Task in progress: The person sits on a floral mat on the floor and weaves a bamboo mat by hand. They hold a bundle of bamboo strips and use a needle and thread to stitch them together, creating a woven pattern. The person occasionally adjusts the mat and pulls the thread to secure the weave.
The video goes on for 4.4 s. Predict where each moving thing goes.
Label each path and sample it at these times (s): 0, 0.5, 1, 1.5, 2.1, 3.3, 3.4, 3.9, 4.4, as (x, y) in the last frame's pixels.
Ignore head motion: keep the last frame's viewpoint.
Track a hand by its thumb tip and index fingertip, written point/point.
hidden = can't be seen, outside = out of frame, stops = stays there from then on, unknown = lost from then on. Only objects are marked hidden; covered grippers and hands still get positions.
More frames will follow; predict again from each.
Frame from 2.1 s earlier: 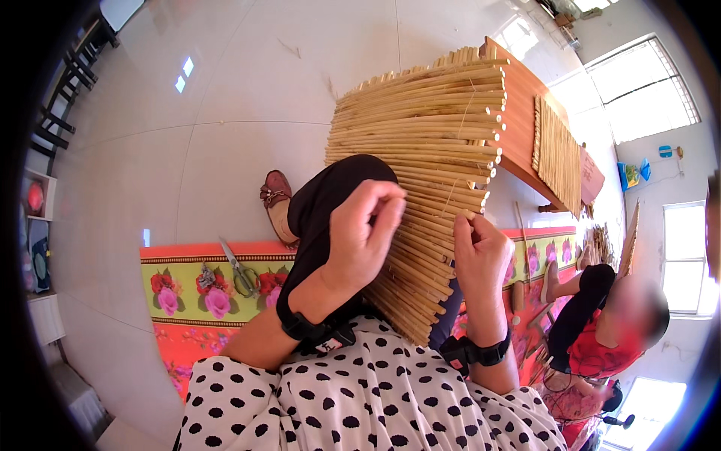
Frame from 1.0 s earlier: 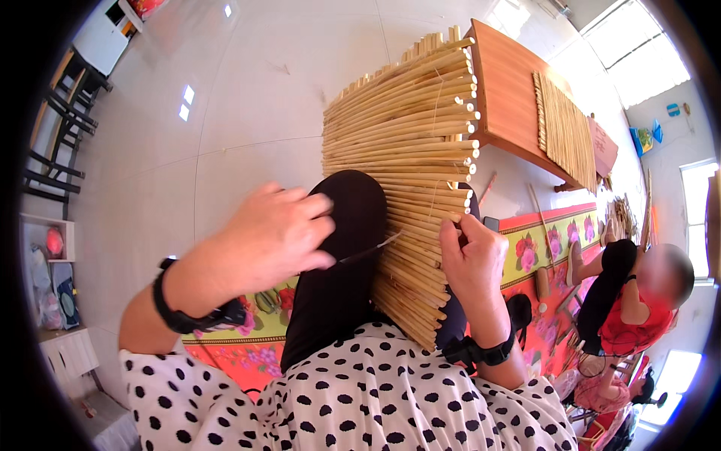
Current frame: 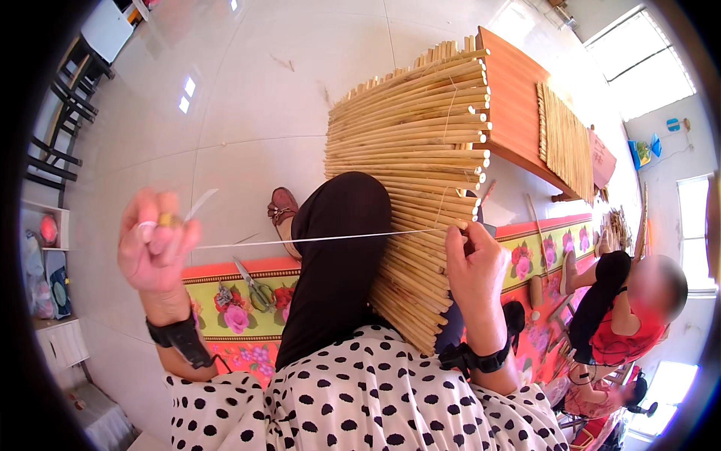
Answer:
bamboo stick mat: (411, 178) (409, 179) (409, 173) (408, 171) (406, 172) (382, 179) (369, 175) (324, 176) (348, 178)
needle with white thread: (265, 242) (356, 247) (432, 230) (423, 213) (420, 206) (349, 215) (360, 221) (319, 216) (270, 210)
left hand: (154, 231)/(152, 237) (349, 238)/(348, 234) (426, 227)/(417, 242) (408, 208)/(394, 236) (412, 207)/(398, 233) (350, 216)/(352, 220) (317, 216)/(324, 222) (253, 235)/(259, 227) (280, 225)/(287, 233)
right hand: (455, 228)/(460, 239) (453, 226)/(459, 239) (450, 228)/(458, 234) (450, 229)/(458, 236) (450, 223)/(459, 242) (370, 287)/(391, 226) (352, 309)/(370, 234) (329, 346)/(311, 274) (342, 337)/(337, 267)

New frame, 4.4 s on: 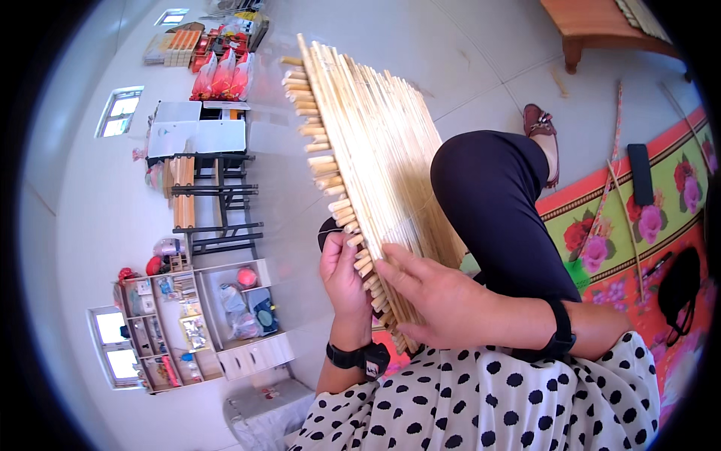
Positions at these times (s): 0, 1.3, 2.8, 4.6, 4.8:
bamboo stick mat: (377, 186) (445, 136) (479, 163) (452, 137) (449, 137)
needle with white thread: (336, 231) (387, 208) (437, 221) (399, 198) (398, 197)
left hand: (349, 238)/(354, 242) (434, 169)/(443, 188) (427, 282)/(417, 277) (461, 202)/(453, 197) (460, 204)/(452, 196)
right hand: (405, 321)/(387, 262) (497, 188)/(518, 208) (522, 179)/(542, 197) (502, 206)/(511, 190) (501, 205)/(509, 191)

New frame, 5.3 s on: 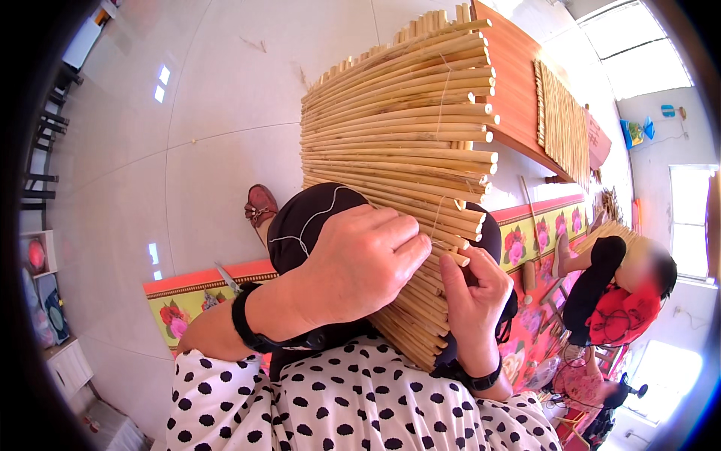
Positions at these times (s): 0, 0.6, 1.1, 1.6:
bamboo stick mat: (401, 171) (401, 172) (398, 173) (406, 222)
left hand: (405, 253)/(417, 244) (403, 247)/(409, 242) (392, 252)/(404, 247) (391, 272)/(398, 276)
right hand: (443, 260)/(452, 245) (435, 259)/(448, 245) (430, 262)/(443, 245) (423, 289)/(434, 287)

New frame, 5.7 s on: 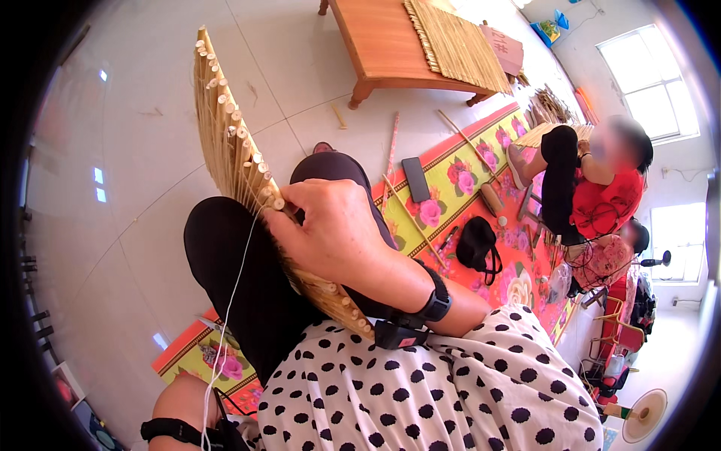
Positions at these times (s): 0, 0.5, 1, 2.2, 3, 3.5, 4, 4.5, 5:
bamboo stick mat: (254, 189) (253, 193) (240, 191) (253, 173) (242, 174) (216, 204) (189, 276) (180, 268) (187, 261)
needle with white thread: hidden hidden (176, 341) (202, 275) (197, 273) (180, 300) (165, 334) (180, 322) (194, 312)
right hand: (274, 214)/(297, 219) (273, 217)/(298, 220) (283, 217)/(297, 209) (316, 201)/(320, 185) (308, 206)/(312, 190) (284, 246)/(295, 235) (270, 343)/(247, 294) (261, 351)/(225, 296) (245, 341)/(207, 290)

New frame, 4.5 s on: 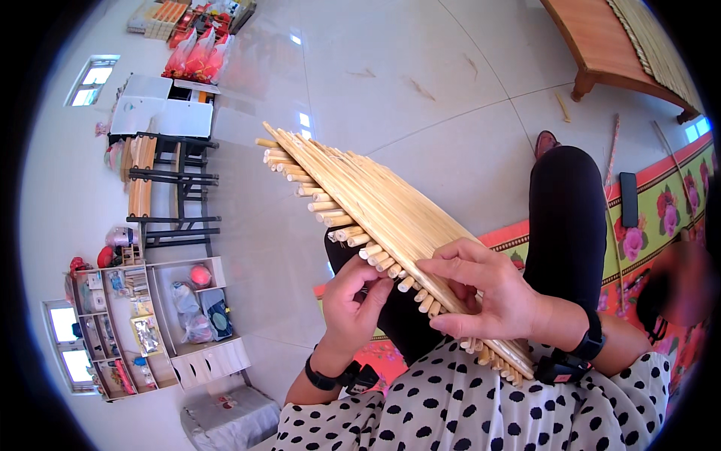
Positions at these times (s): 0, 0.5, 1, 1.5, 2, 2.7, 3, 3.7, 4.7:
bamboo stick mat: (389, 231) (397, 226) (418, 183) (435, 156) (436, 165) (432, 157) (431, 156) (442, 149) (446, 147)
needle with white thread: (368, 275) (386, 270) (423, 218) (450, 198) (437, 208) (428, 205) (426, 210) (431, 209) (435, 201)
left hand: (388, 280)/(385, 276) (379, 270)/(379, 266) (415, 226)/(416, 217) (441, 203)/(441, 197) (420, 222)/(419, 224) (410, 216)/(413, 212) (406, 222)/(413, 216) (414, 215)/(419, 209) (421, 204)/(427, 197)
right hand: (433, 330)/(424, 269) (424, 315)/(409, 259) (455, 253)/(451, 208) (481, 225)/(470, 185) (479, 226)/(468, 185) (470, 222)/(465, 177) (470, 227)/(463, 181) (476, 227)/(466, 186) (479, 226)/(469, 185)

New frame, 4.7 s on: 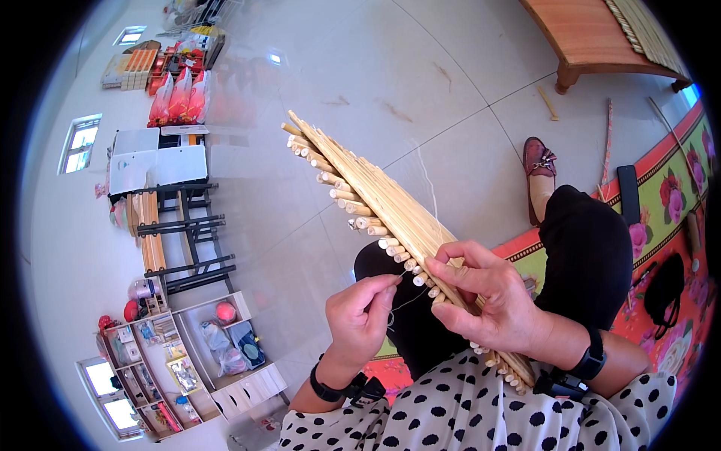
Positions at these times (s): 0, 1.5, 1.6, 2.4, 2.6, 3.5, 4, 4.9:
bamboo stick mat: (403, 235) (384, 272) (382, 283) (379, 282) (385, 280) (404, 229) (389, 215) (391, 231)
needle with white thread: (403, 280) (347, 349) (343, 355) (376, 299) (380, 300) (398, 305) (402, 310) (400, 299)
left hand: (390, 285)/(395, 278) (340, 301)/(339, 281) (335, 313)/(332, 291) (327, 326)/(322, 306) (334, 315)/(329, 293) (415, 246)/(402, 245) (426, 255)/(412, 252) (393, 239)/(403, 244)
right hand: (437, 313)/(430, 269) (376, 364)/(371, 299) (374, 378)/(365, 313) (374, 397)/(359, 335) (381, 383)/(368, 324) (417, 247)/(460, 247) (432, 243)/(467, 251) (427, 242)/(460, 252)

